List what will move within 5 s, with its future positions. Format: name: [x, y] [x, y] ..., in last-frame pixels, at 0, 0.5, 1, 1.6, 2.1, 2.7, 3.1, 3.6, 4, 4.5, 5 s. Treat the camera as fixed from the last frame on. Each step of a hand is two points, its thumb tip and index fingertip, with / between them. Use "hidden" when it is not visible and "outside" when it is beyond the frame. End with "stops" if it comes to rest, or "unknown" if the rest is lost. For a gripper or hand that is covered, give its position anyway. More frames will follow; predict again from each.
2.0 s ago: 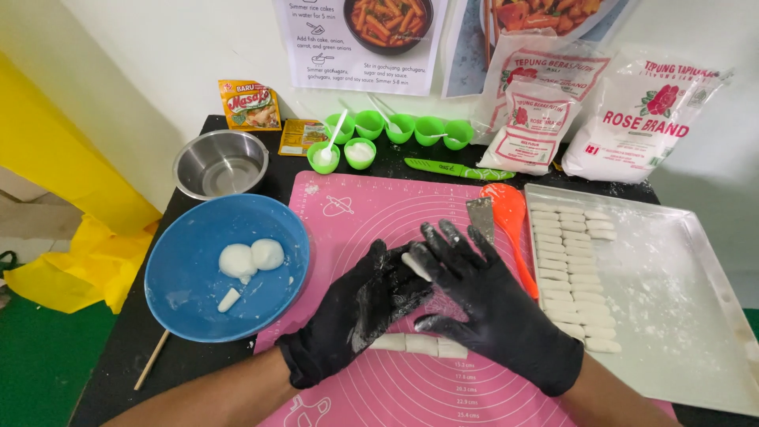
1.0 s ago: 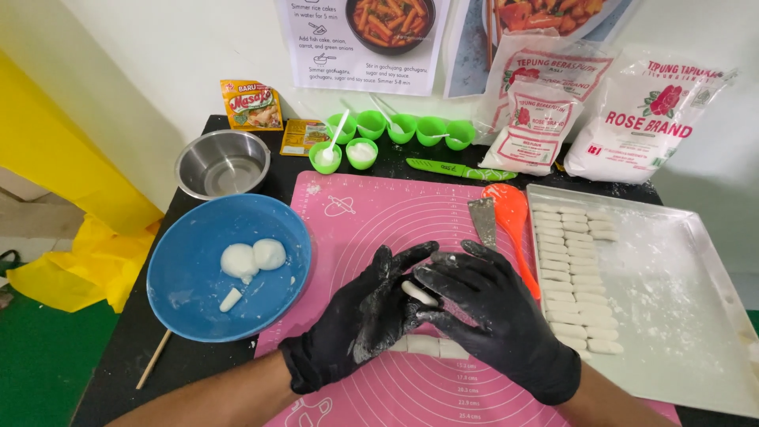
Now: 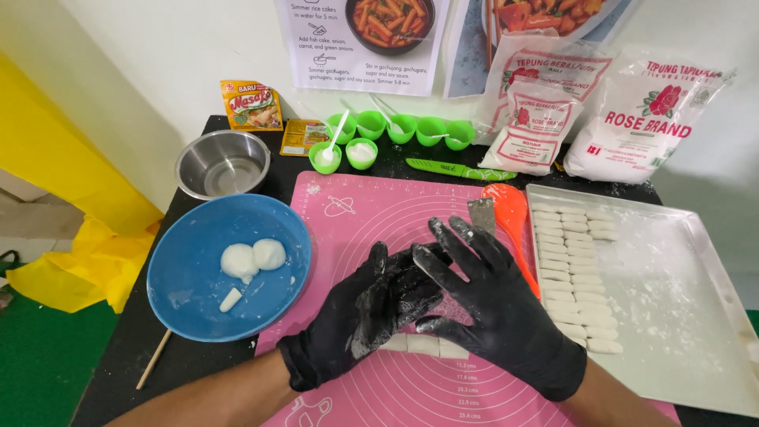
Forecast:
small white dough stick: hidden hidden [433, 260] [435, 270] [420, 276] [427, 280] [433, 282] [433, 278] [431, 284] [435, 290] [436, 295]
left hand: [381, 246]/[441, 251] [370, 247]/[432, 255] [366, 242]/[447, 253] [377, 253]/[449, 253] [398, 256]/[427, 246] [430, 294]/[439, 245] [421, 278]/[437, 255] [418, 284]/[430, 247] [418, 282]/[430, 244] [425, 286]/[431, 243] [424, 285]/[434, 244]
right hand: [418, 326]/[416, 250] [410, 349]/[406, 258] [418, 323]/[426, 234] [438, 289]/[449, 254] [433, 299]/[436, 256] [441, 292]/[440, 266] [440, 290]/[439, 263] [444, 292]/[442, 261] [438, 296]/[436, 268] [437, 300]/[432, 273] [434, 302]/[429, 281]

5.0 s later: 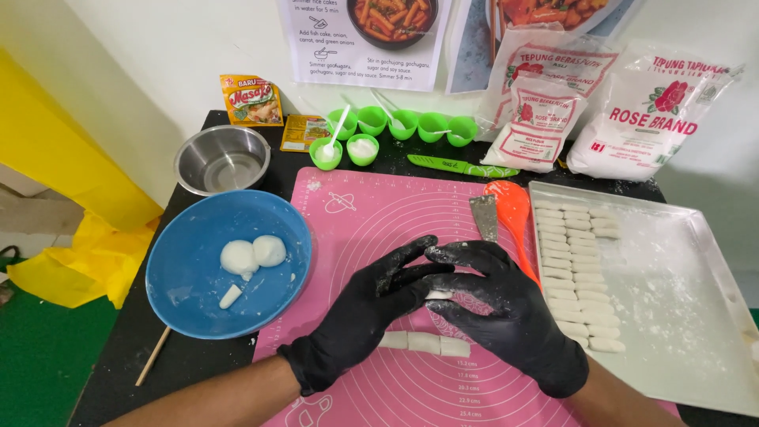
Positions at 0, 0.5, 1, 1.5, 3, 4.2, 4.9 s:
small white dough stick: [439, 294] [440, 298] [437, 284] [423, 273] [422, 278] [421, 276] [433, 289]
left hand: [426, 284]/[436, 242] [426, 286]/[439, 245] [428, 293]/[435, 246] [424, 289]/[433, 259] [430, 294]/[436, 263] [426, 289]/[437, 265] [392, 247]/[440, 238]
right hand: [436, 302]/[432, 280] [436, 304]/[428, 282] [443, 294]/[442, 263] [453, 277]/[445, 263] [469, 267]/[459, 269] [467, 266]/[449, 267] [434, 308]/[429, 264]

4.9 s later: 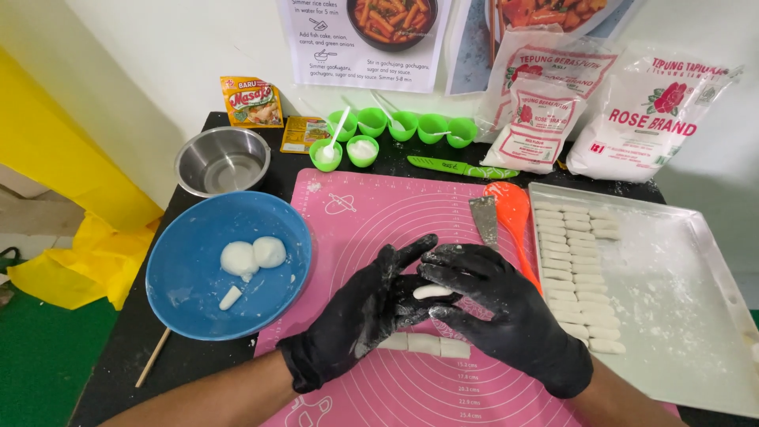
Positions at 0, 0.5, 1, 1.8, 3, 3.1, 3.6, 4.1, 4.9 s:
left hand: [392, 248]/[440, 239] [376, 241]/[433, 230] [370, 238]/[432, 232] [375, 269]/[419, 237] [382, 242]/[427, 233] [382, 242]/[426, 236] [394, 246]/[442, 249] [377, 245]/[431, 240] [373, 246]/[431, 232]

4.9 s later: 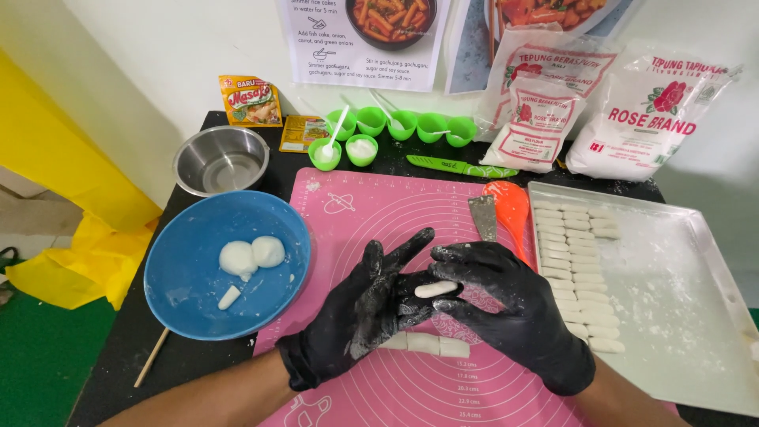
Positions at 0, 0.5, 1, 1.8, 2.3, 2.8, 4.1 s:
small white dough stick: [435, 288] [439, 293] [423, 270] [423, 273] [426, 277] [440, 298] [446, 304]
left hand: [373, 245]/[431, 231] [379, 253]/[437, 234] [369, 239]/[413, 220] [396, 271]/[417, 224] [405, 283]/[418, 226] [425, 295]/[435, 236] [426, 303]/[431, 237]
right hand: [442, 301]/[442, 258] [441, 302]/[440, 264] [447, 277]/[449, 254] [457, 268]/[457, 257] [452, 274]/[452, 264] [434, 308]/[428, 287] [429, 314]/[428, 278]

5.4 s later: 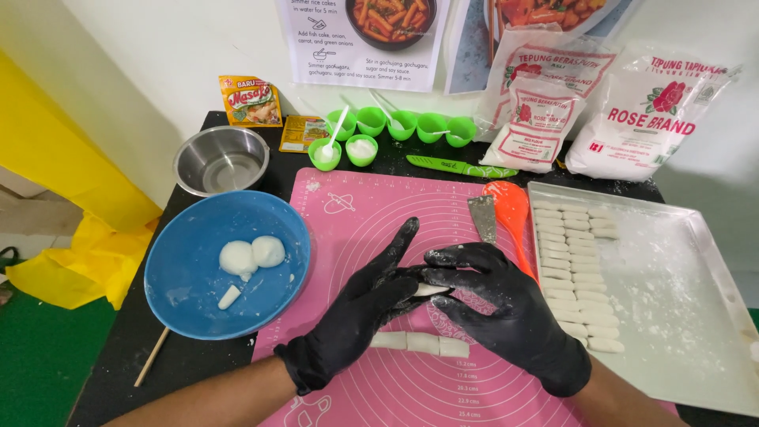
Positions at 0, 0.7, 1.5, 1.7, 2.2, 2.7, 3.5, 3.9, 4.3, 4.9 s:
small white dough stick: [431, 289] [431, 296] [433, 303] [435, 305] [433, 300] [439, 283] [438, 286] [439, 293] [439, 289] [439, 283]
left hand: [412, 277]/[412, 219] [408, 275]/[412, 219] [401, 277]/[416, 220] [402, 281]/[420, 223] [398, 265]/[425, 222] [399, 258]/[433, 236] [396, 257]/[430, 230] [397, 256]/[435, 237] [394, 258]/[434, 232] [394, 262]/[425, 230]
right hand: [438, 298]/[428, 269] [431, 306]/[422, 281] [425, 318]/[421, 278] [430, 313]/[418, 294] [430, 308]/[419, 284] [438, 302]/[435, 263] [439, 303]/[428, 264] [438, 309]/[422, 282] [444, 300]/[430, 275] [447, 294]/[432, 268]

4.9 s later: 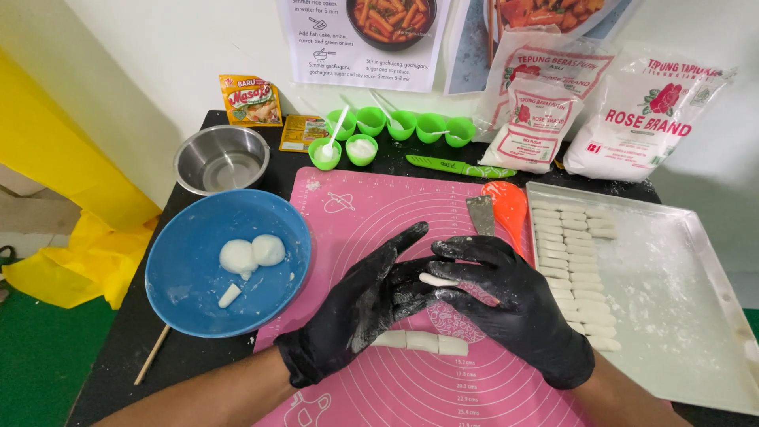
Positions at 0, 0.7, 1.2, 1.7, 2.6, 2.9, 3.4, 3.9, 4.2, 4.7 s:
small white dough stick: [438, 280] [430, 287] [434, 282] [437, 284] [558, 236] [628, 196] [618, 238] [611, 239] stops
left hand: [393, 259]/[424, 228] [391, 246]/[434, 234] [392, 261]/[419, 225] [397, 260]/[422, 221] [392, 256]/[412, 222] [389, 250]/[411, 220] [383, 240]/[405, 216] [384, 241]/[409, 222] stops
right hand: [446, 291]/[431, 266] [437, 306]/[423, 272] [440, 295]/[433, 268] [439, 298]/[437, 258] [514, 243]/[514, 216] [621, 214]/[615, 184] [613, 249]/[609, 233] [609, 253]/[601, 236] [605, 250]/[600, 237] [604, 247]/[602, 234]

